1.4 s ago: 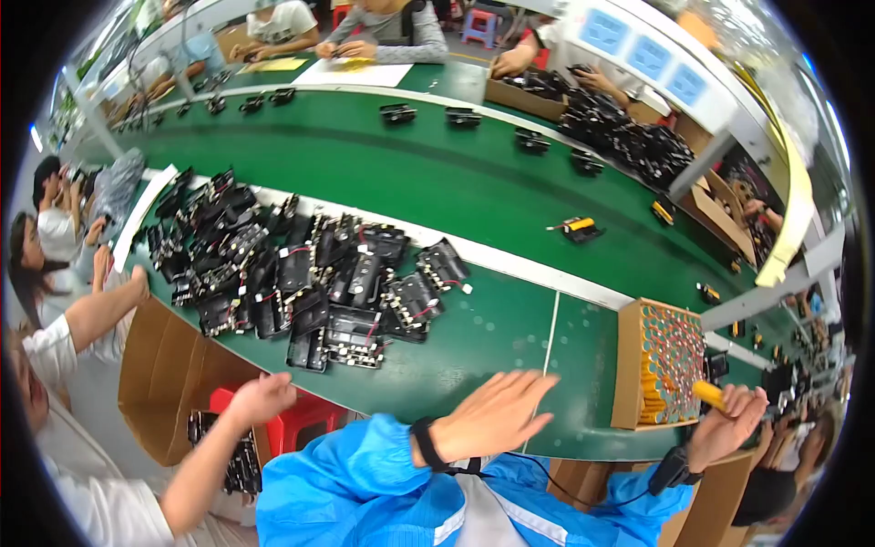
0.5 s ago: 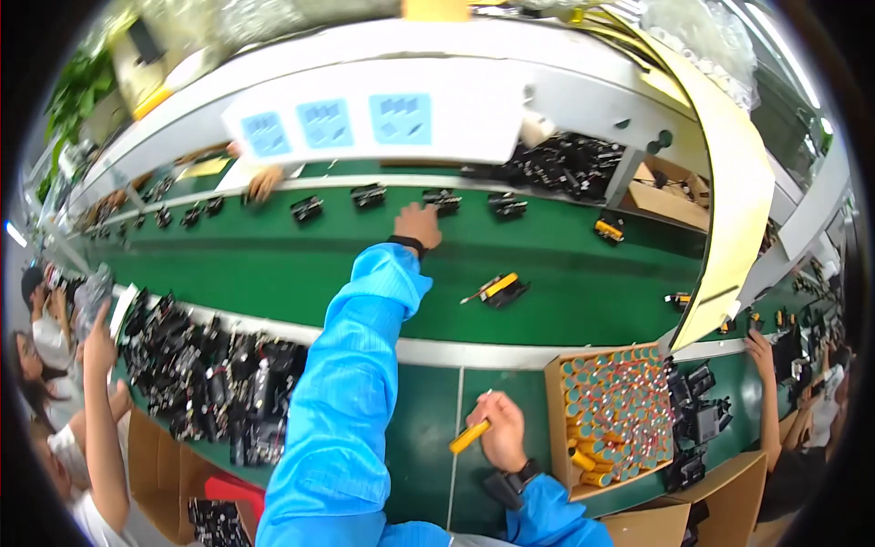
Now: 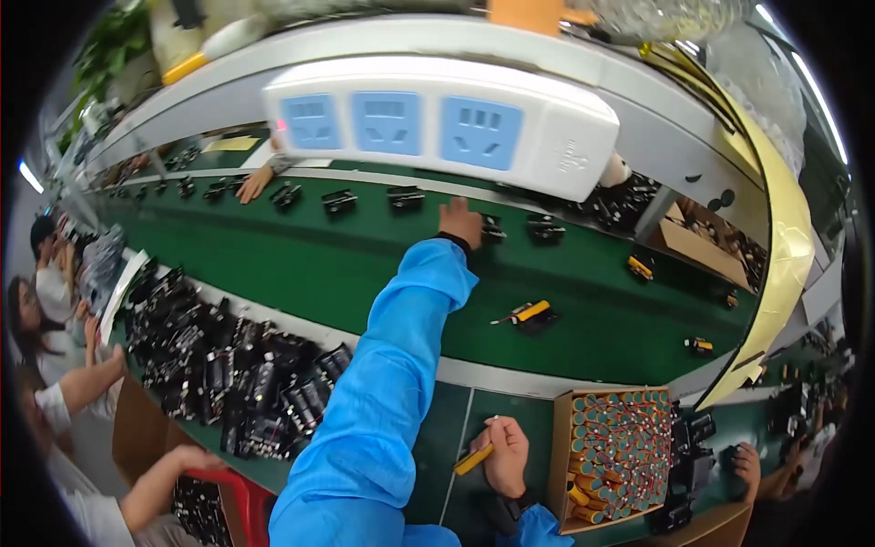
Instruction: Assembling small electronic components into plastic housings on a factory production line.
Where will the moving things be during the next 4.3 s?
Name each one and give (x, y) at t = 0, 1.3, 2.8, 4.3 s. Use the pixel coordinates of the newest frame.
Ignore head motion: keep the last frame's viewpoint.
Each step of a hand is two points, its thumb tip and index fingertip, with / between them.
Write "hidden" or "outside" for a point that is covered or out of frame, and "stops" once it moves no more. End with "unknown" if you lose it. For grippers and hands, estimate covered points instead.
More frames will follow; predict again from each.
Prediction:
yellow cylindrical battery: (474, 459) (455, 504) (484, 484) (447, 469)
black plastic housing: (488, 227) (440, 468) (449, 467) (437, 459)
left hand: (474, 230)/(472, 223) (428, 474)/(428, 438) (436, 479)/(431, 444) (419, 478)/(407, 439)
right hand: (495, 422)/(484, 423) (452, 465)/(450, 463) (490, 493)/(484, 474) (425, 475)/(446, 458)

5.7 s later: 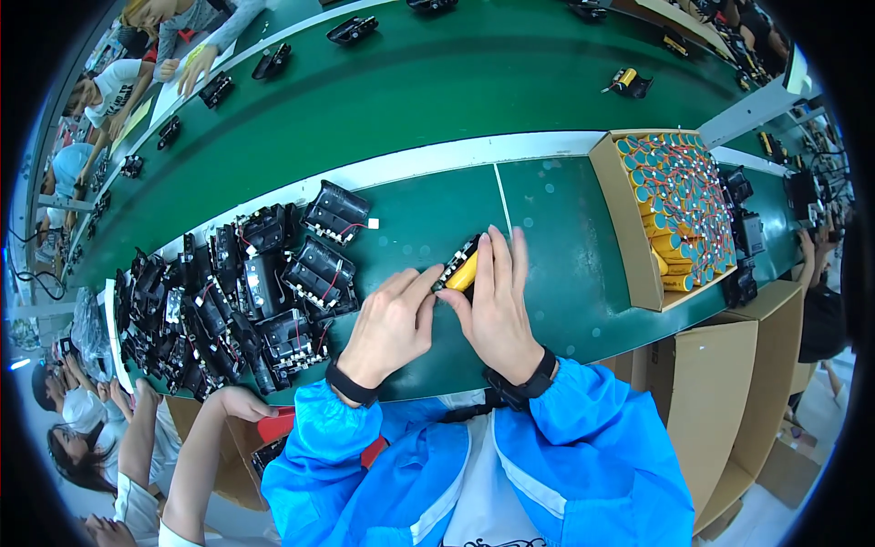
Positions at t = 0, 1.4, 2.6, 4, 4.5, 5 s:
yellow cylindrical battery: (466, 271) (499, 272) (530, 84) stops
black plastic housing: (462, 268) (496, 284) hidden (541, 97) stops
black plastic housing: (432, 4) (432, 4) (478, 5) (338, 373) (323, 390) (321, 386)
black plastic housing: (588, 10) (588, 10) (588, 10) hidden (432, 245) (436, 246)
left hand: (426, 301)/(439, 267) (476, 281)/(465, 261) (497, 12)/outside (342, 409)/(321, 384) (344, 416)/(325, 395) (458, 270)/(417, 251)
right hand: (451, 291)/(485, 234) (660, 262)/(654, 243) (703, 132)/(705, 114) (647, 26)/(652, 30) (474, 281)/(461, 268) (551, 280)/(544, 272)

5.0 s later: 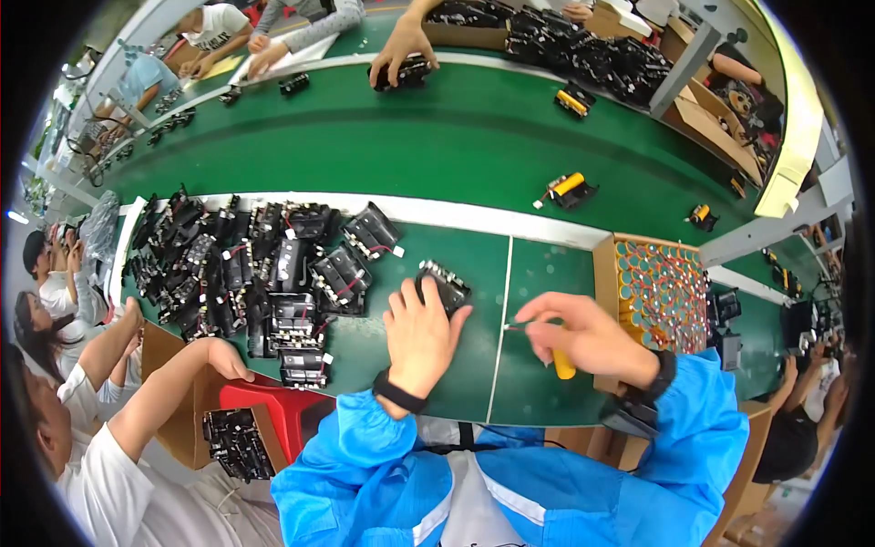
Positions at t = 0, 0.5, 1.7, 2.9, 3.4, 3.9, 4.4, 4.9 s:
black plastic housing: (442, 289) (486, 298) (485, 310) (491, 309) (496, 320) (488, 311) (480, 317) (482, 316)
yellow cylindrical battery: (562, 361) (523, 399) (492, 360) (500, 360) (526, 331) (497, 324) (487, 321) (483, 317)
left hand: (453, 312)/(426, 285) (490, 337)/(483, 287) (473, 334)/(472, 299) (482, 333)/(474, 301) (490, 341)/(477, 311) (471, 345)/(468, 309) (451, 352)/(469, 330) (440, 349)/(464, 324)
right hand: (526, 337)/(522, 332) (526, 371)/(517, 373) (487, 328)/(486, 323) (495, 379)/(497, 364) (521, 351)/(523, 324) (485, 349)/(486, 329) (473, 345)/(482, 315) (466, 346)/(479, 315)

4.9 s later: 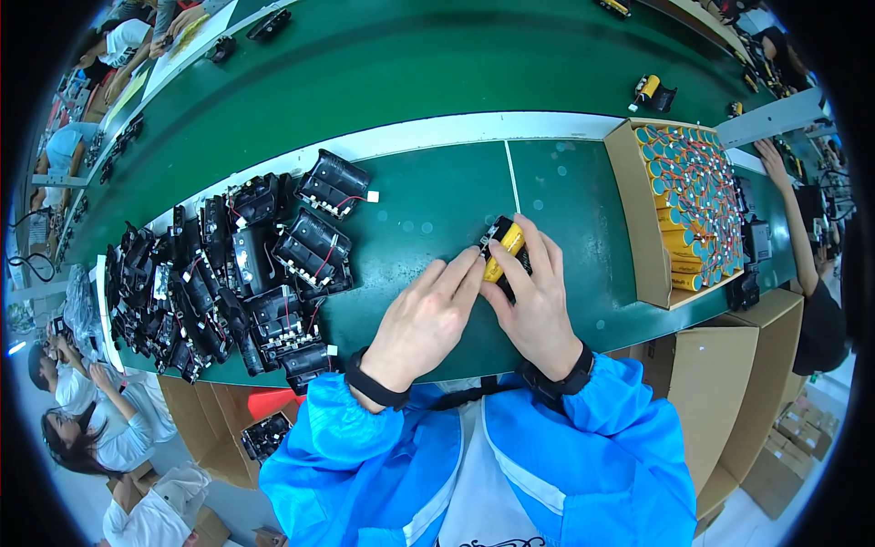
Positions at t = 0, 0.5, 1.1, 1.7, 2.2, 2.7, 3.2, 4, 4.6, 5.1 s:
black plastic housing: (503, 253) (495, 255) (527, 256) (463, 73) (473, 73) stops
yellow cylindrical battery: (503, 253) (500, 247) (518, 241) (444, 62) (460, 74) stops
black plastic housing: (334, 185) (334, 185) (334, 185) (334, 185) (340, 182) (473, 234) (543, 245) stops
yellow cylindrical battery: hidden hidden hidden hidden (649, 305) (601, 319) (591, 309) (574, 316) (565, 307) (565, 308)
left hand: (458, 299)/(479, 262) (489, 276)/(484, 245) (492, 258)/(477, 236) (453, 83)/(422, 89) (324, 164)/(331, 149) (499, 215)/(498, 213) (342, 428)/(326, 418) (528, 269)/(514, 225) stops
right hand: (486, 285)/(493, 246) (485, 285)/(502, 234) (588, 290)/(591, 272) (693, 279)/(704, 281) (689, 268)/(660, 272) (624, 258)/(603, 267) (599, 253)/(588, 253) (563, 266)/(560, 263) (536, 249)/(535, 243) (538, 250)/(535, 245)

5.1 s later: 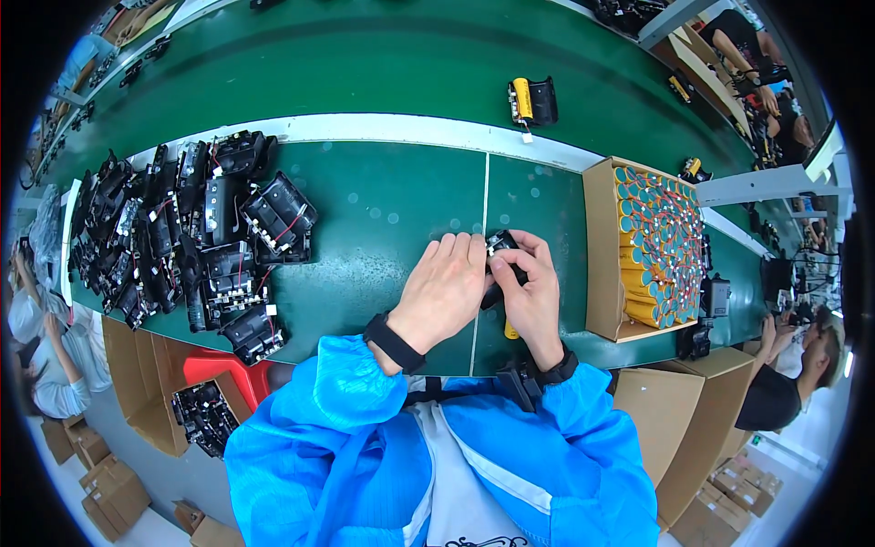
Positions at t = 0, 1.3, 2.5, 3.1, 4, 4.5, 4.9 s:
black plastic housing: (500, 263) (498, 267) (502, 274) (502, 276) (494, 272) (486, 273) (487, 127)
yellow cylindrical battery: (513, 324) (512, 307) (512, 283) (512, 278) (485, 264) (476, 256) (477, 108)
left hand: (482, 280)/(479, 241) (480, 282)/(470, 248) (460, 304)/(471, 256) (456, 294)/(486, 278) (487, 278)/(478, 256) (476, 267)/(465, 244) (478, 125)/(453, 110)
right hand: (496, 263)/(494, 258) (508, 320)/(514, 301) (483, 301)/(505, 270) (486, 297)/(522, 265) (478, 295)/(506, 254) (594, 317)/(600, 302) (620, 302)/(620, 302)

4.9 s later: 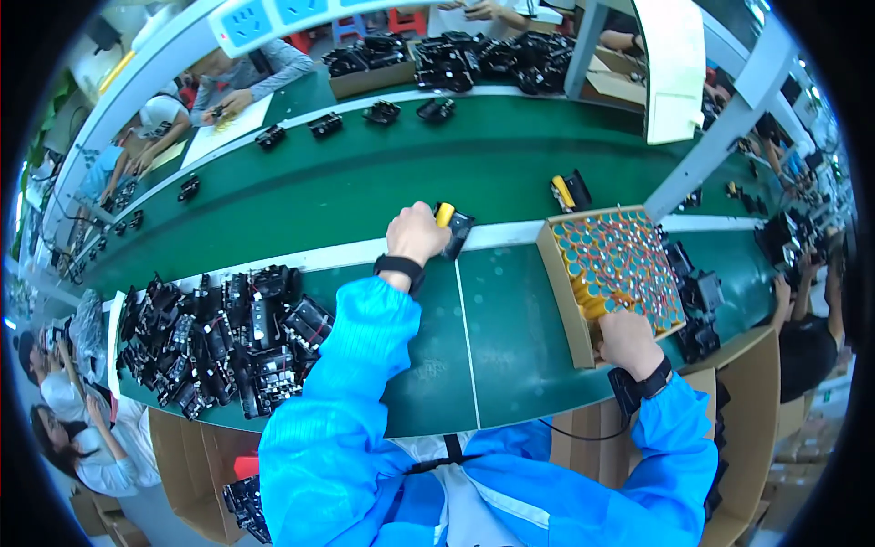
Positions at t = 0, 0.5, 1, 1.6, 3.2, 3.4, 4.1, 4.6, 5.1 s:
black plastic housing: (453, 230) hidden hidden (463, 196) stops
yellow cylindrical battery: (443, 216) hidden hidden (457, 193) stops
black plastic housing: (436, 109) (436, 109) (436, 109) (436, 109) (436, 109) (475, 289) (467, 293) (460, 323) (464, 320)
yellow cylindrical battery: hidden (626, 324) hidden hidden hidden (536, 381) (515, 364) (478, 368) (479, 366)
left hand: (445, 230)/(424, 223) (448, 127)/(444, 127) (481, 118)/(481, 122) (490, 283)/(485, 283) (498, 347)/(499, 331) (481, 301)/(472, 278) (470, 305)/(431, 281) (457, 338)/(441, 301) (454, 342)/(444, 308)
right hand: (605, 334)/(606, 334) (661, 316)/(661, 329) (674, 317)/(654, 314) (548, 313)/(526, 329) (520, 381)/(506, 379) (533, 358)/(522, 362) (506, 336)/(500, 341) (472, 327)/(470, 325) (460, 329)/(459, 326)

